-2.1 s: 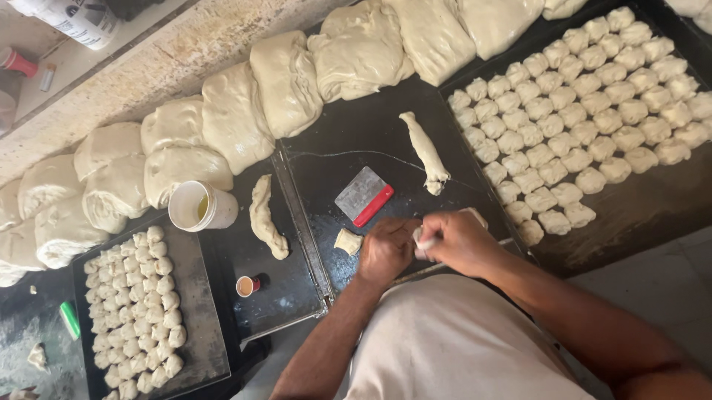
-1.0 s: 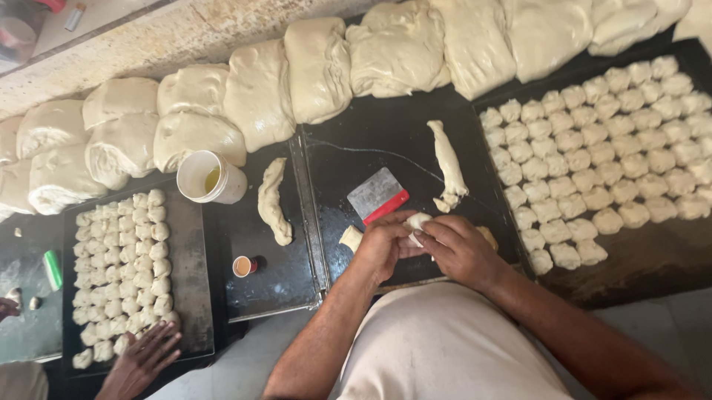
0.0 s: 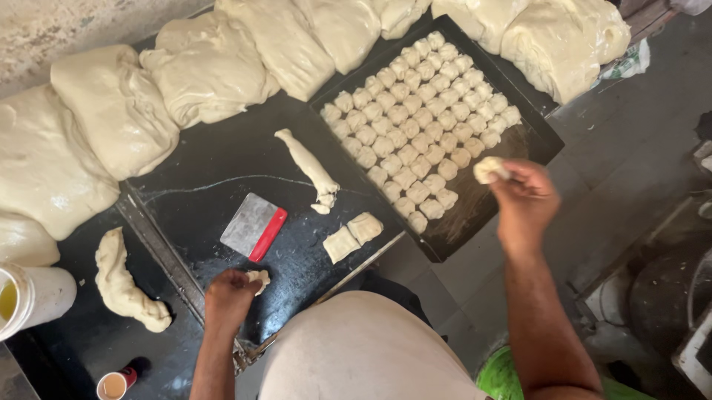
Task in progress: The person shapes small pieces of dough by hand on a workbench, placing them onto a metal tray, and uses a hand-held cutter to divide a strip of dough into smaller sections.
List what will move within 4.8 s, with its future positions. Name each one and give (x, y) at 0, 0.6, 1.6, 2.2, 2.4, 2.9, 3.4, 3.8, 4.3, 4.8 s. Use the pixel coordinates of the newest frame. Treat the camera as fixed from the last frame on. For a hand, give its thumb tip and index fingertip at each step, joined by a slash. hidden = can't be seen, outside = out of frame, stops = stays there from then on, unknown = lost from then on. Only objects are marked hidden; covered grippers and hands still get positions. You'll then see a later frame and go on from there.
small dough piece: (489, 170) (460, 179) stops
small dough piece: (257, 280) (287, 279) (280, 266) (302, 249) (287, 252) (305, 277) (302, 246) (297, 248) (320, 247) (527, 142)
left hand: (257, 283)/(246, 283) (295, 286)/(277, 277) (288, 267)/(280, 252) (308, 256)/(306, 236) (292, 255)/(283, 235) (287, 267)/(286, 257) (311, 260)/(278, 224) (301, 255)/(294, 241) (303, 262)/(310, 251) (268, 268)/(270, 261)
right hand: (490, 174)/(502, 164) (488, 138)/(483, 144) (288, 258)/(284, 242) (301, 252)/(293, 221) (300, 244)/(290, 234) (316, 287)/(312, 284) (319, 224)/(319, 219) (310, 260)/(303, 247) (317, 259)/(312, 237) (531, 148)/(541, 139)

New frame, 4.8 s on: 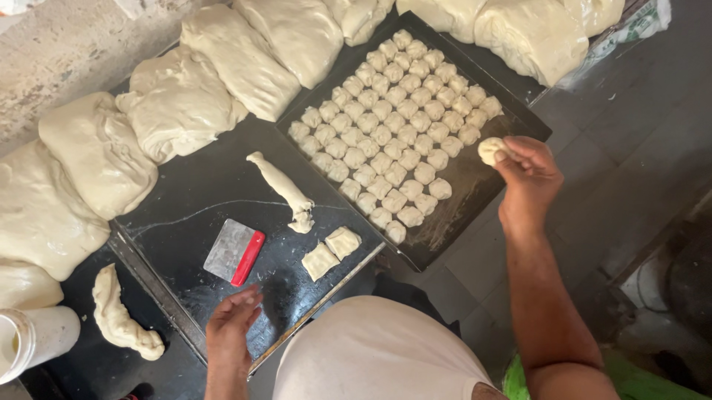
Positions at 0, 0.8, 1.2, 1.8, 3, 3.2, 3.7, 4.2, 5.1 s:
small dough piece: (492, 151) (458, 176) stops
small dough piece: (320, 262) (323, 270) (308, 287) (304, 275) (297, 271) (300, 275) (294, 273) (383, 221) (471, 159)
left hand: (249, 301)/(251, 293) (275, 298)/(276, 288) (288, 301)/(289, 285) (294, 277)/(295, 262) (303, 288)/(286, 256) (303, 286)/(274, 249) (284, 277)/(293, 262) (277, 282)/(281, 270) (276, 297)/(279, 285)
right hand: (497, 157)/(504, 147) (316, 273)/(313, 265) (298, 289)/(297, 281) (313, 289)/(303, 284) (319, 232)/(324, 219) (306, 262)/(317, 261) (293, 294)/(285, 286) (386, 230)/(388, 210) (360, 220)/(352, 210)

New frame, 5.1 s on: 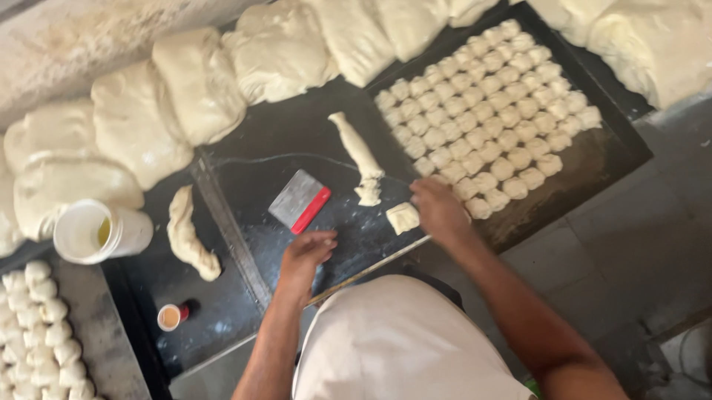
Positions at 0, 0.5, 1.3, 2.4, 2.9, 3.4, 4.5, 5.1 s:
small dough piece: (403, 218) (358, 257) (369, 231) (375, 267) (360, 225) (349, 228) (566, 161) (568, 161)
left hand: (328, 244)/(332, 235) (353, 259)/(352, 241) (371, 227)/(366, 215) (341, 246)/(344, 234) (360, 242)/(335, 196) (344, 228)/(354, 213) (330, 234)/(337, 228) (257, 217)/(236, 213)
right hand: (425, 195)/(420, 184) (362, 249)/(357, 245) (382, 246)/(381, 223) (381, 294)/(384, 282) (369, 206)/(371, 216) (350, 245)/(345, 229) (609, 154)/(605, 153) (456, 215)/(456, 212)

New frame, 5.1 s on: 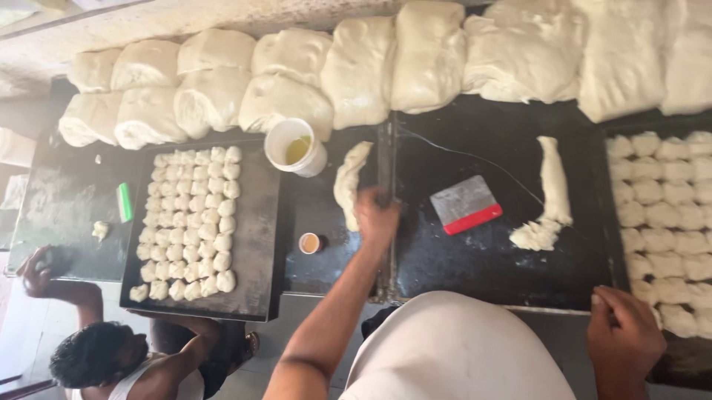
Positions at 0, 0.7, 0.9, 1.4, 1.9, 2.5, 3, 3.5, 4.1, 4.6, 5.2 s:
thick dough strip: (348, 184) (341, 188) (417, 198) (508, 273) (489, 275) (483, 287) (463, 285) (476, 283) (476, 283) (476, 283) hidden
red-handled metal dough cutter: (466, 204) (466, 204) (466, 204) (466, 204) (466, 204) (466, 204) (466, 204) (442, 201) (408, 197) (434, 272) (511, 279)
left hand: (396, 202)/(380, 191) (340, 175)/(349, 164) (412, 208)/(425, 189) (462, 286)/(460, 272) (426, 286)/(425, 273) (397, 298)/(397, 279) (335, 274)/(333, 267) (327, 288)/(325, 283) (339, 294)/(337, 286) (341, 290)/(339, 284) (378, 276)/(374, 271)
right hand: (612, 303)/(613, 300) (568, 271)/(564, 259) (564, 250)/(544, 238) (543, 285)/(551, 264) (491, 303)/(484, 274) (433, 312)/(422, 291) (383, 305)/(372, 287) (453, 226)/(446, 210) (417, 204)/(420, 188) (444, 277)/(454, 253) (519, 285)/(528, 266)

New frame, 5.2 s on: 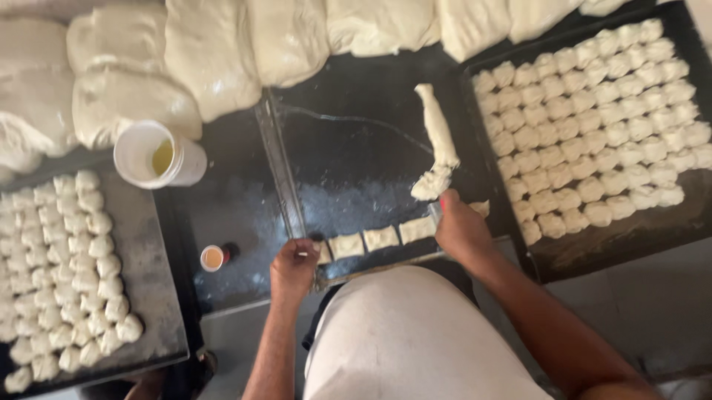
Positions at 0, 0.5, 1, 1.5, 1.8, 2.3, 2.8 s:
red-handled metal dough cutter: (437, 210) (474, 187) (370, 115) stops
small square dough piece: (320, 252) (320, 245) (305, 242) (325, 223) (353, 230) (369, 224) (348, 209)
left hand: (313, 246)/(308, 242) (331, 252)/(309, 234) (308, 240)/(303, 238) (322, 232)/(320, 208) (348, 233)/(343, 215) (361, 226)/(356, 214) (350, 215)/(341, 199)
right hand: (444, 214)/(449, 194) (474, 179)/(481, 161) (437, 160)/(438, 156) (414, 193)/(415, 180) (418, 181)/(415, 173) (406, 174)/(408, 174) (394, 187)/(390, 176)

